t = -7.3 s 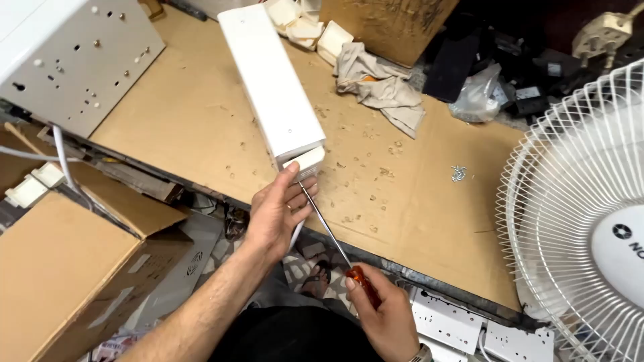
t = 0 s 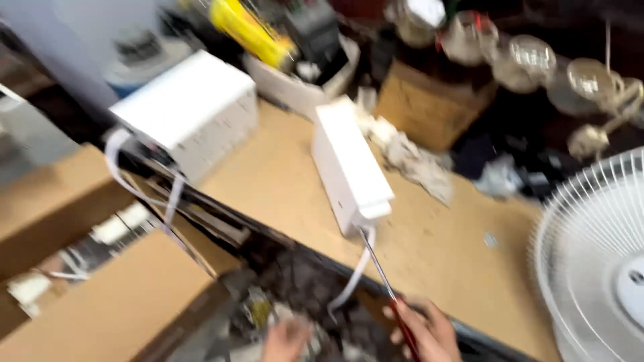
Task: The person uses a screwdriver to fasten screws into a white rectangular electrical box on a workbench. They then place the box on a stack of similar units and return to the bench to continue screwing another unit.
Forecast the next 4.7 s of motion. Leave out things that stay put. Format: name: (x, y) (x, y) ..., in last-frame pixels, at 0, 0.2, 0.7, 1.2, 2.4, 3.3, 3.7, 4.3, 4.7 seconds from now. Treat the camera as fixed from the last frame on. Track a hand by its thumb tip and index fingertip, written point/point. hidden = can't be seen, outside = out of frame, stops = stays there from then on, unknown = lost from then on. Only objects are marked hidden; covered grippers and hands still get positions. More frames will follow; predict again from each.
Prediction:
red-handled screwdriver: (390, 294) (405, 291) (406, 268) (418, 279) (418, 261) (406, 248) (406, 244) (413, 237) (418, 234)
slim white electrical box with cable: (349, 166) (349, 166) (349, 166) (349, 166) (349, 166) (359, 155) stops
right hand: (403, 306)/(401, 304) (414, 303)/(411, 300) (412, 288)/(417, 282) (419, 286)/(422, 286) (421, 281)/(425, 274) (411, 264)/(417, 269) (411, 258)/(415, 257) (418, 250)/(426, 247) (425, 241)/(430, 245)

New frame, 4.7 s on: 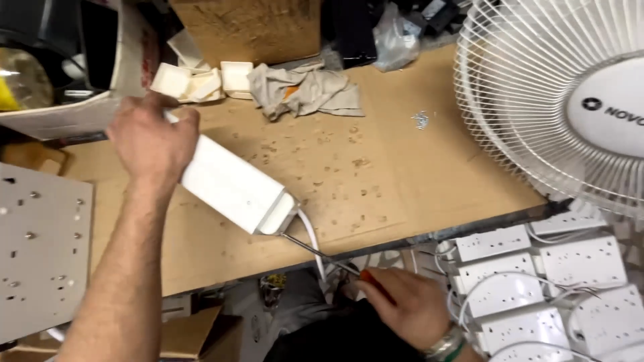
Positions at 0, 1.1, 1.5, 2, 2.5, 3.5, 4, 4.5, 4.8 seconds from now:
right hand: (360, 279)/(371, 270) (359, 294)/(362, 283) (363, 283)/(361, 288) (358, 293)/(356, 288) (366, 289)/(359, 293) (361, 293)/(357, 288) (361, 290)/(362, 287) (359, 290)/(362, 285) (360, 295)/(363, 285)

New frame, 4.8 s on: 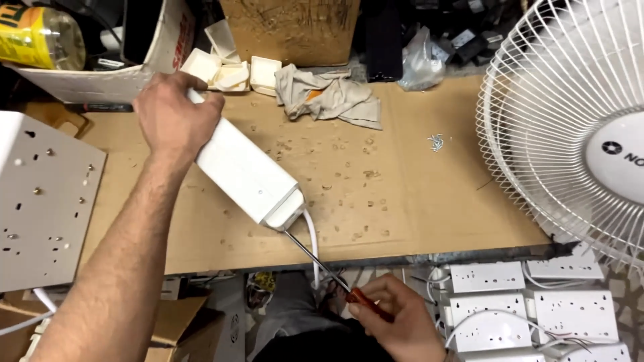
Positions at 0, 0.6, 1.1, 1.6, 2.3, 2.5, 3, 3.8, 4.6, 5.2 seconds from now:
red-handled screwdriver: (343, 286) (336, 294) (337, 287) (340, 290) (342, 282) (345, 282) (346, 276) (341, 285) (371, 257) (366, 257)
right hand: (353, 306)/(358, 296) (352, 310)/(349, 304) (352, 305)/(349, 303) (355, 311)/(354, 294) (353, 303)/(353, 289) (357, 300)/(358, 284) (355, 298)/(365, 277) (355, 303)/(355, 299) (384, 283)/(393, 261) (379, 276)/(374, 269)

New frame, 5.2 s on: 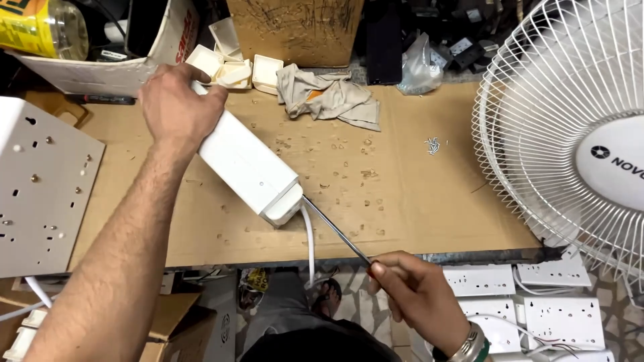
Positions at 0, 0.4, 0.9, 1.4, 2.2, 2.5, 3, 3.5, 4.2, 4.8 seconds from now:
red-handled screwdriver: (363, 257) (361, 259) (355, 257) (366, 263) (361, 260) (369, 262) (367, 248) (381, 247) (388, 250) (392, 252)
slim white electrical box with cable: (247, 160) (247, 159) (244, 161) (250, 163) (243, 165) (251, 164) (255, 159) (264, 156) (260, 161) (263, 162)
left hand: (218, 90)/(199, 82) (217, 91)/(202, 84) (215, 91)/(200, 82) (218, 91)/(201, 81) (217, 92)/(204, 86) (222, 92)/(209, 89) (222, 87)/(209, 87) (237, 87)/(222, 83) (225, 94)/(205, 80) (230, 88)/(199, 74)
right hand: (376, 277)/(371, 269) (372, 276)/(371, 266) (368, 282)/(369, 265) (380, 286)/(380, 268) (372, 281)/(381, 263) (380, 283)/(382, 272) (373, 265)/(384, 252) (391, 269)/(393, 250) (402, 260)/(402, 252) (403, 266)/(405, 267)

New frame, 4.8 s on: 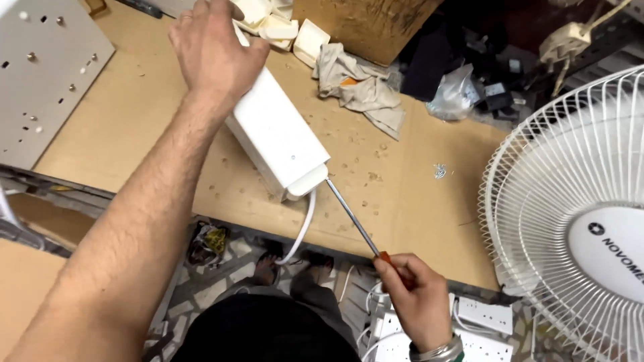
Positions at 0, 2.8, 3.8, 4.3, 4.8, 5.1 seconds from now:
red-handled screwdriver: (374, 249) (336, 264) (428, 182) (421, 186) (425, 173) (425, 173)
slim white electrical box with cable: (274, 129) (283, 122) (261, 130) (272, 144) (295, 120) (314, 131)
left hand: (264, 42)/(237, 16) (270, 34)/(261, 13) (254, 49)/(241, 41) (266, 66)/(253, 51) (293, 31)/(291, 26) (335, 64)/(331, 49)
right hand: (383, 264)/(383, 266) (354, 281)/(341, 299) (425, 217)/(438, 202) (411, 219)/(435, 209) (303, 221)/(350, 178) (316, 186)/(353, 188)

